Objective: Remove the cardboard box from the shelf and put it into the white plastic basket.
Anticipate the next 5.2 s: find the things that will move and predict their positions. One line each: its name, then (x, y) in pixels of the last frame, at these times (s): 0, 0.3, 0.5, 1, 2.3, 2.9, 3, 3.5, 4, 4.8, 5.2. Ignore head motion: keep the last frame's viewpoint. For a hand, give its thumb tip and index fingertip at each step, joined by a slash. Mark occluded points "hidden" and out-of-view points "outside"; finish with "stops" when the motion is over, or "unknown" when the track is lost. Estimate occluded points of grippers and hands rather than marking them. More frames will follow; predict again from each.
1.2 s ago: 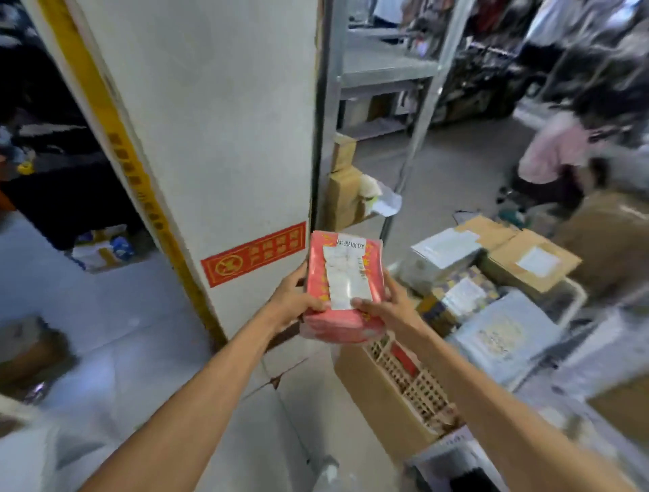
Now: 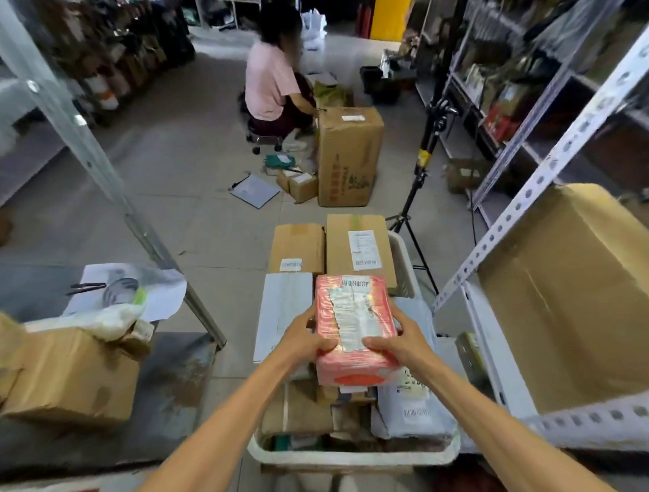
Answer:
left hand: (337, 343)/(329, 302) (339, 337)/(325, 298) (337, 334)/(321, 293) (337, 336)/(320, 297) outside unknown
right hand: (361, 344)/(374, 301) (360, 340)/(374, 299) (360, 335)/(372, 298) (361, 338)/(376, 301) outside unknown

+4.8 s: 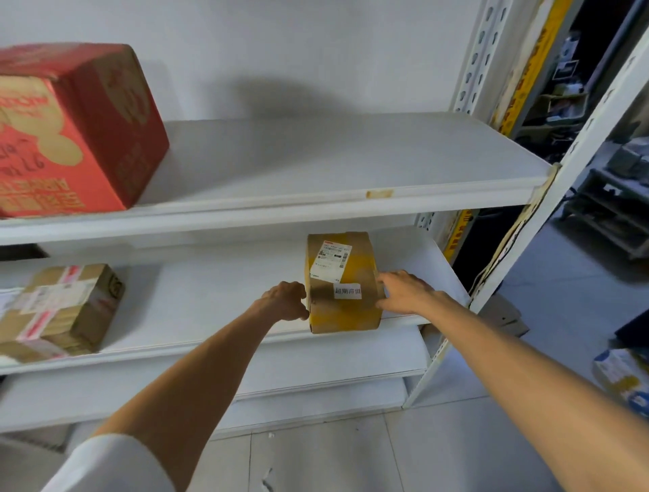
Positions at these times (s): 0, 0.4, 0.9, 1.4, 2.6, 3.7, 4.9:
cardboard box with yellow tape: (343, 281) (346, 277) (345, 279) (345, 291) (330, 301) outside hidden
left hand: (307, 312)/(303, 295) (329, 283)/(310, 283) (327, 288)/(309, 286) (339, 295)/(315, 284) (314, 309)/(310, 274) outside unknown
right hand: (374, 304)/(371, 283) (364, 289)/(376, 284) (362, 291)/(374, 273) (357, 284)/(373, 265) (338, 304)/(360, 286) outside unknown

